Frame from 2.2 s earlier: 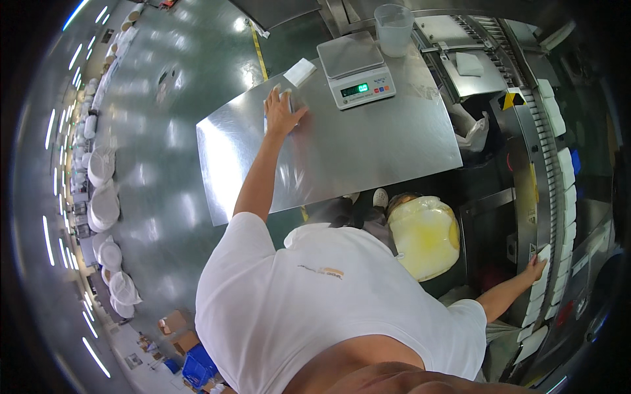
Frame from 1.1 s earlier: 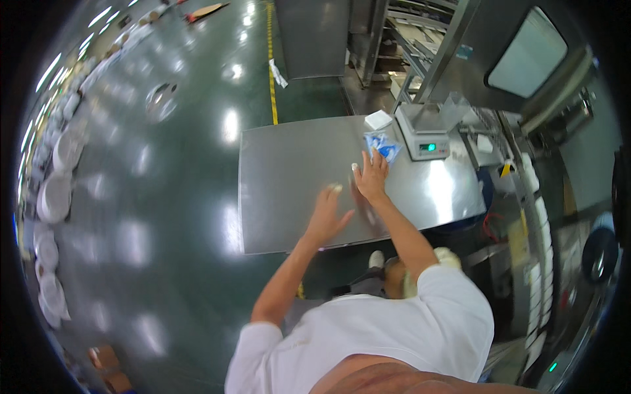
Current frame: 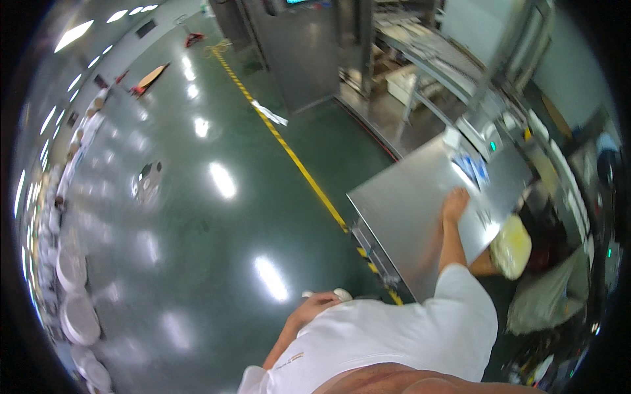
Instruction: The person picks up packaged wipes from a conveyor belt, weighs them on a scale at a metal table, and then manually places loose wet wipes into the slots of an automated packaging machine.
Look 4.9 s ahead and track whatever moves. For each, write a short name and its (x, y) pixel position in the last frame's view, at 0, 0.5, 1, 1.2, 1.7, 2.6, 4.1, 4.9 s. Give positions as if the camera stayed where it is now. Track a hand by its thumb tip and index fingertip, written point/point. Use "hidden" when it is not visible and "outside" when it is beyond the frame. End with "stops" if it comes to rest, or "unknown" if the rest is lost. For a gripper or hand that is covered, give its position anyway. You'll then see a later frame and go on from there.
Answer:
left hand: (337, 304)/(340, 305) (294, 216)/(298, 220) (302, 156)/(303, 158) (318, 136)/(320, 138) (330, 87)/(332, 88) (382, 65)/(382, 66) (415, 58)/(413, 62) (410, 64)/(410, 68)
right hand: (453, 193)/(456, 189) (455, 204)/(459, 205) (446, 207)/(449, 208) (439, 185)/(441, 183) (360, 103)/(362, 99) (430, 56)/(431, 54) (426, 43)/(428, 46) (427, 45)/(431, 46)

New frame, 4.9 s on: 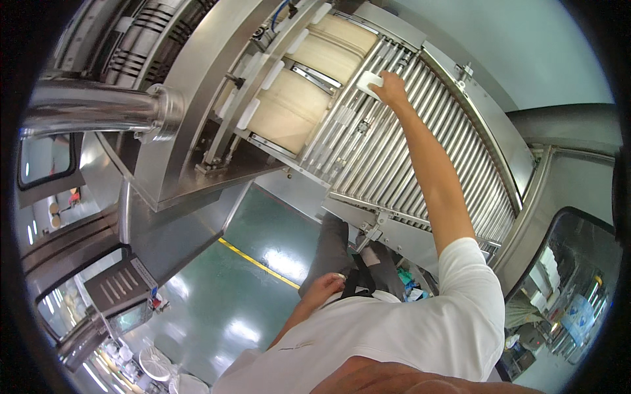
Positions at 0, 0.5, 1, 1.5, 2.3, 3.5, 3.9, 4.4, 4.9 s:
folded white wipe stack: (370, 84) (365, 95) (320, 246) hidden hidden hidden hidden hidden hidden
crumpled white wipes: hidden hidden hidden (286, 115) (330, 148) (428, 203) (450, 208) (341, 236) hidden
folded white wipe stack: hidden hidden hidden (302, 150) (302, 150) (483, 168) (475, 212) (409, 241) hidden
folded white wipe stack: hidden hidden hidden hidden hidden (342, 123) (342, 123) (342, 123) (457, 190)
left hand: (340, 282)/(343, 279) (337, 269)/(336, 261) (309, 246)/(309, 243) (321, 208)/(325, 207) (311, 218)/(306, 210) (460, 166)/(471, 155) (434, 207)/(436, 193) (343, 236)/(334, 221) (305, 186)/(304, 184)
right hand: (371, 87)/(380, 79) (367, 110)/(374, 98) (354, 243)/(353, 228) (381, 205)/(382, 197) (351, 130)/(345, 118) (433, 205)/(435, 200) (448, 205)/(450, 195) (398, 218)/(392, 199) (460, 198)/(468, 192)

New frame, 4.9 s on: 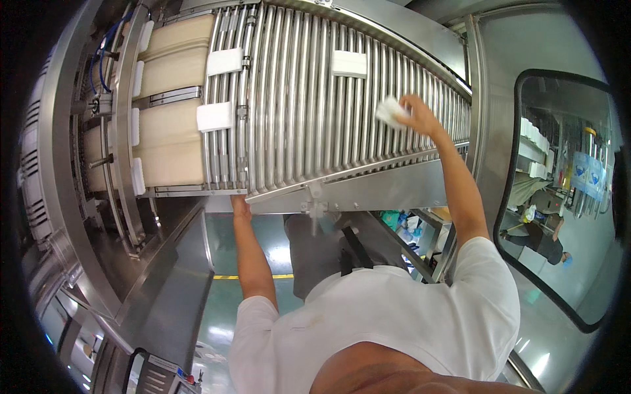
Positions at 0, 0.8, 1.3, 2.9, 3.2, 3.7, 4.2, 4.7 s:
folded white wipe stack: (392, 112) (311, 203) hidden hidden hidden hidden hidden hidden
folded white wipe stack: hidden (243, 111) (243, 111) (299, 268) (353, 314) (414, 299) (407, 303) (421, 321)
folded white wipe stack: hidden (235, 58) (235, 58) (350, 274) (417, 321) (424, 322) stops
left hand: (242, 188)/(241, 186) (313, 204)/(307, 190) (224, 209)/(229, 205) (306, 281)/(302, 266) (356, 324)/(359, 316) (418, 310)/(417, 304) (410, 308)/(408, 309) (467, 308)/(469, 311)
right hand: (399, 121)/(404, 110) (331, 203)/(321, 184) (259, 119)/(283, 104) (338, 273)/(344, 259) (414, 310)/(417, 307) (413, 337)/(418, 332) (447, 321)/(449, 318) (479, 285)/(478, 285)

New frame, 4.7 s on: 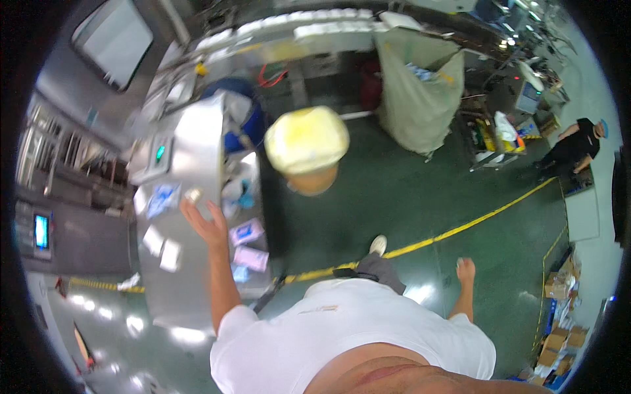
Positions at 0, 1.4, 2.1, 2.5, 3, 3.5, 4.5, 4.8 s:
folded white wipe stack: hidden hidden (350, 79) (317, 140) (322, 130) stops
folded white wipe stack: hidden hidden (384, 31) (377, 25) (327, 23) (318, 31) (328, 47) (328, 63)
folded white wipe stack: hidden hidden (367, 28) (367, 28) (367, 28) (365, 33) (349, 27) (359, 27)
left hand: (204, 199)/(189, 192) (403, 115)/(394, 102) (342, 88)/(336, 89) (309, 148)/(302, 144) (320, 26)/(307, 24) (312, 22)/(311, 25) (319, 41)/(320, 43) (319, 57)/(320, 60)
right hand: (450, 260)/(450, 261) (462, 47)/(464, 44) (386, 43)/(386, 30) (378, 27)/(378, 30) (332, 20)/(337, 26) (369, 44)/(369, 29) (347, 42)/(348, 25) (361, 32)/(362, 26)

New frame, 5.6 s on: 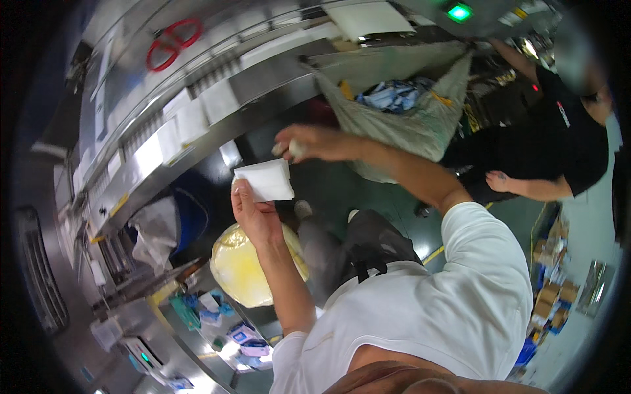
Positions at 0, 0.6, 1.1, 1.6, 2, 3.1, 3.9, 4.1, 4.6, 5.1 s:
folded white wipe stack: (264, 180) (334, 188) (404, 194) (410, 193) (431, 210) (412, 187) (390, 196) (425, 213) (431, 221) (415, 222)
left hand: (238, 186)/(242, 179) (275, 203)/(298, 165) (389, 197)/(375, 162) (413, 205)/(384, 173) (430, 224)/(408, 189) (392, 202)/(383, 180) (376, 211)/(349, 185) (425, 243)/(384, 198) (431, 270)/(389, 216) (418, 250)/(374, 207)
right hand: (287, 149)/(277, 137) (364, 191)/(358, 182) (455, 187)/(452, 134) (433, 176)/(429, 169) (467, 161)/(441, 155) (417, 179)/(410, 155) (404, 188)/(396, 179) (440, 187)/(424, 177) (449, 184)/(425, 186) (435, 201)/(415, 191)

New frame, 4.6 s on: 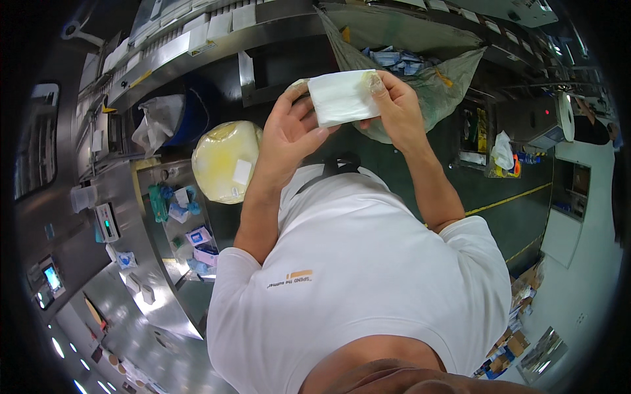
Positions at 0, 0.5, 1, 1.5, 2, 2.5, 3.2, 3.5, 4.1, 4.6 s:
folded white wipe stack: (242, 171) (242, 171) (242, 171) (248, 170) (251, 174) (279, 118) (265, 69) (223, 69) (197, 80) (177, 107)
folded white wipe stack: (345, 97) (340, 105) (303, 86) outside hidden hidden hidden hidden hidden hidden
left hand: (331, 128)/(313, 83) (335, 125)/(313, 87) (261, 138)/(246, 134) (260, 179)/(237, 171) (263, 178)/(250, 175) (289, 129)/(284, 111) (261, 76)/(266, 66) (225, 82)/(230, 66) (203, 88)/(211, 76) (182, 112)/(185, 108)
right hand: (371, 80)/(356, 83) (362, 96)/(352, 90) (312, 79)/(311, 77) outside (292, 16)/(296, 16) (282, 105)/(286, 98) (285, 70)/(284, 65) (254, 59)/(252, 57) (221, 67)/(220, 70) (228, 80)/(227, 80)

